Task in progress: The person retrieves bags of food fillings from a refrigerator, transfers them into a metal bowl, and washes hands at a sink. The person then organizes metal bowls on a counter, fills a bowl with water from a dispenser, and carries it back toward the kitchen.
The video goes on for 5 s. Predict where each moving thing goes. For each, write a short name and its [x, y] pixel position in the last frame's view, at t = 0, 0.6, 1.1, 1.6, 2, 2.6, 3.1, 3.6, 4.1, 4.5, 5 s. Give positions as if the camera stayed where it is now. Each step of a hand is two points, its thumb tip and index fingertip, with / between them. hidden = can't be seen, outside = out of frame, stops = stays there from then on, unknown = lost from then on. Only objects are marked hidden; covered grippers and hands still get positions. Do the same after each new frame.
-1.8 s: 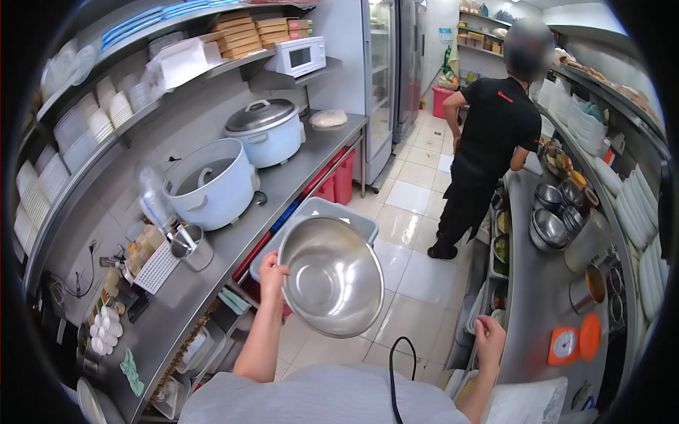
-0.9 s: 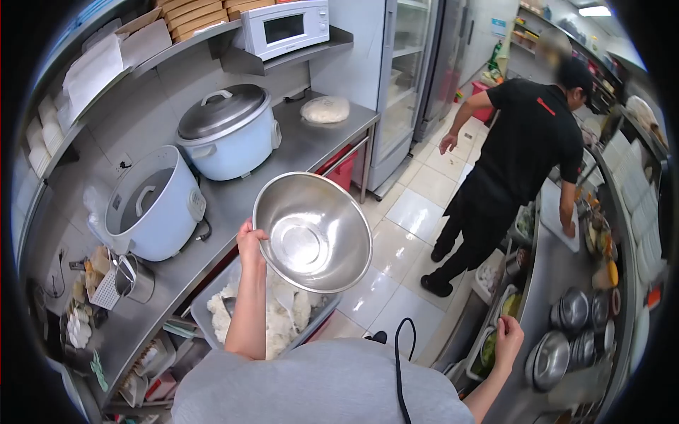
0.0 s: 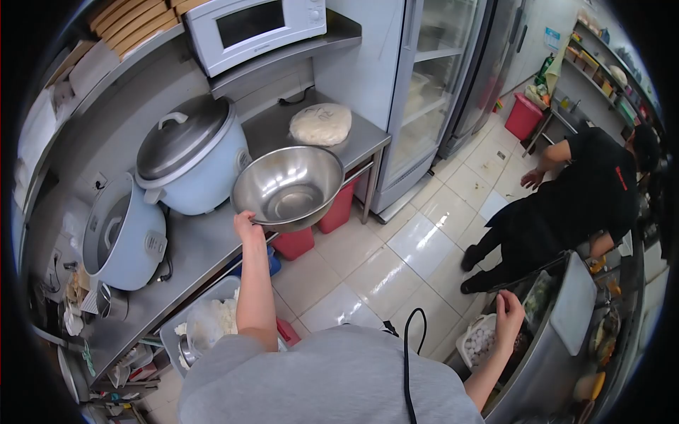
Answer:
large stainless steel bowl: [289, 189] [288, 173] [293, 171] [294, 162] [293, 161] [293, 161] [293, 161] [295, 163] [290, 176] [295, 161] [295, 138]
black power plug with cord: [283, 102] [283, 102] [283, 102] [282, 102] [280, 105] [256, 59] [247, 61] hidden hidden hidden hidden
round marked bag of white food: [320, 124] [320, 124] [320, 124] [320, 124] [320, 124] [320, 124] [320, 124] [320, 124] [329, 130] [365, 118] [389, 97]
left hand: [251, 214]/[244, 212] [274, 202]/[266, 205] [272, 189]/[260, 188] [280, 175]/[266, 183] [278, 175]/[264, 184] [275, 173]/[264, 183] [276, 174]/[263, 183] [276, 183]/[263, 185] [272, 199]/[262, 199] [281, 179]/[269, 183] [360, 112]/[362, 114]
right hand: [502, 297]/[504, 295] [449, 174]/[449, 168] [354, 125]/[351, 122] [284, 103]/[282, 95] [284, 107]/[283, 101] [257, 64]/[262, 61] [249, 63]/[250, 61] [302, 95]/[306, 92] [343, 118]/[341, 122] [378, 107]/[381, 103] [418, 82]/[412, 78]

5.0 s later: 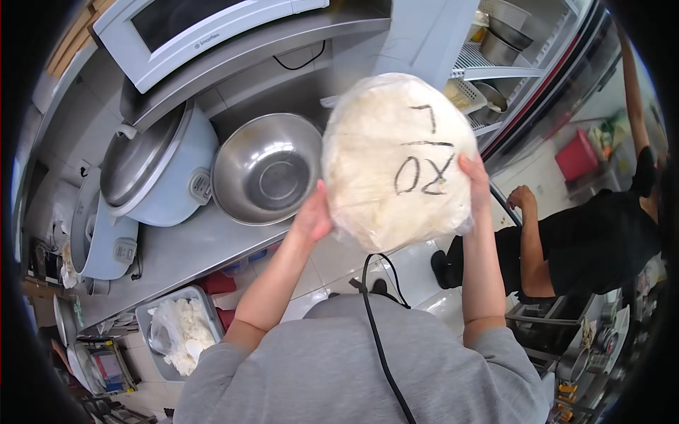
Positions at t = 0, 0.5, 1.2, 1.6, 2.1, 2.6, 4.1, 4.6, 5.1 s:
round marked bag of white food: [399, 162] [350, 203] [395, 229] [366, 161] [360, 170] stops
clear plastic bag of filling: hidden hidden hidden hidden [440, 162] [428, 172] [383, 144] [370, 157] [376, 148]
left hand: [332, 186]/[347, 175] [326, 205]/[324, 187] [367, 247]/[361, 231] [347, 185]/[338, 181] [351, 216]/[348, 215] [318, 302]/[316, 304] [370, 137]/[361, 131] [366, 143]/[345, 131] [366, 90]/[366, 98]
right hand: [461, 160]/[455, 134] [436, 227]/[424, 230] [436, 229]/[438, 203] [416, 174]/[419, 161] [446, 205]/[448, 206] [427, 163]/[434, 160] [392, 145]/[392, 139] [384, 133]/[384, 132] [390, 120]/[390, 116]

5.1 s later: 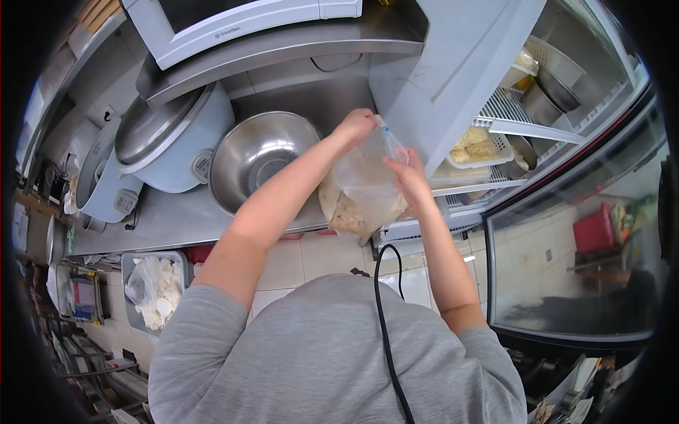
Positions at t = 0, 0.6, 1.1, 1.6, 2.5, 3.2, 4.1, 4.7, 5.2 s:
clear plastic bag of filling: [364, 185] [378, 174] [345, 128] [306, 117] [253, 157] [253, 147] [296, 101] [373, 145] [362, 160]
left hand: [378, 117]/[375, 126] [409, 105]/[401, 116] [322, 37]/[337, 46] [253, 145]/[279, 131] [218, 168]/[216, 140] [229, 140]/[236, 139] [274, 112]/[273, 75] [372, 169]/[386, 142] [409, 236]/[409, 227]
right hand: [390, 158]/[394, 153] [370, 142]/[366, 129] [356, 93]/[354, 89] [331, 86]/[319, 80] [266, 121]/[266, 126] [279, 151]/[279, 155] [281, 71]/[281, 83] [465, 241]/[465, 247] [448, 206]/[449, 209]

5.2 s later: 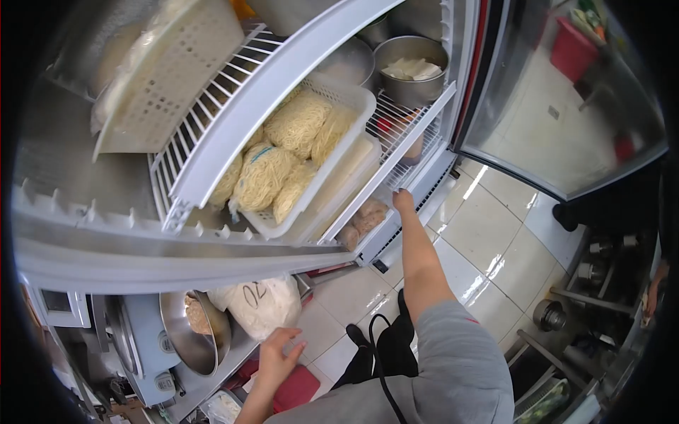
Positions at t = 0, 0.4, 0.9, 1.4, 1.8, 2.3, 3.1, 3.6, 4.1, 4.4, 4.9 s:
clear plastic bag of filling: [370, 214] [367, 222] [369, 224] [369, 224] [382, 245] [299, 394] [165, 398] [136, 376] [137, 374] [147, 369] [146, 361]
left hand: [303, 345]/[298, 334] [331, 329]/[327, 320] [346, 245]/[352, 244] [345, 247]/[344, 240] [348, 236]/[347, 236] [299, 350]/[305, 353] [97, 388]/[99, 390] [141, 388]/[148, 371] [146, 373]/[145, 360] [139, 376]/[131, 359] [137, 364]/[133, 349]
right hand: [391, 191]/[397, 192] [365, 179]/[360, 179] [349, 266]/[347, 261] [376, 212]/[374, 206] [394, 195]/[395, 199] [336, 359]/[321, 336] [124, 332]/[119, 322] [109, 352]/[113, 353] [105, 356]/[103, 345] [120, 329]/[123, 327] [124, 335]/[132, 333]

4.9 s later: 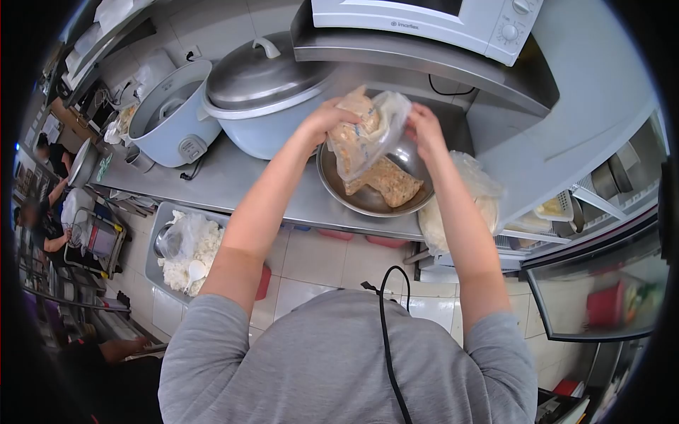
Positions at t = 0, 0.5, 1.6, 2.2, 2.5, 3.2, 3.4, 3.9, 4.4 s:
clear plastic bag of filling: [365, 131] [370, 148] [503, 186] [466, 189] stops
clear plastic bag of filling: hidden hidden [508, 251] [467, 242] [465, 243] [517, 293] [510, 281] [490, 198] [487, 208]
left hand: [359, 119]/[358, 107] [370, 152]/[367, 140] [501, 165]/[508, 166] [493, 201]/[496, 194] [510, 239]/[511, 235] [523, 287]/[521, 291] [512, 283]/[511, 277] [485, 193]/[484, 193] [488, 172]/[492, 177]
right hand: [405, 101]/[399, 109] [394, 140]/[388, 144] [555, 264]/[549, 263] [477, 234]/[480, 232] [477, 230]/[484, 223] [530, 313]/[528, 303] [524, 310]/[527, 295] [520, 192]/[515, 192] [522, 194]/[522, 188]

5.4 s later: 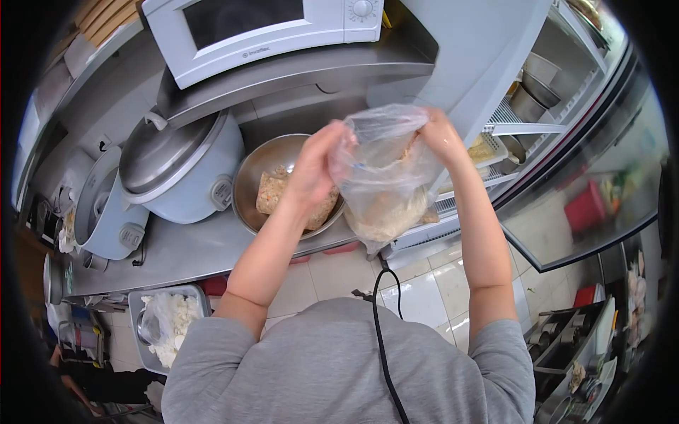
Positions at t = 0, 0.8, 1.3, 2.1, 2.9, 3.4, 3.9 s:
clear plastic bag of filling: [384, 170] [327, 168] [279, 137] [328, 157] [387, 162] [420, 180] [420, 180]
left hand: [341, 126]/[357, 141] [280, 163]/[289, 144] [258, 123]/[261, 116] [327, 171]/[320, 139] [387, 176]/[390, 173] [417, 199]/[417, 195] [431, 219]/[431, 218]
right hand: [410, 119]/[404, 120] [355, 112]/[349, 128] [308, 127]/[307, 137] [354, 135]/[349, 144] [475, 219]/[471, 222] [431, 208]/[436, 206] [445, 201]/[444, 198]

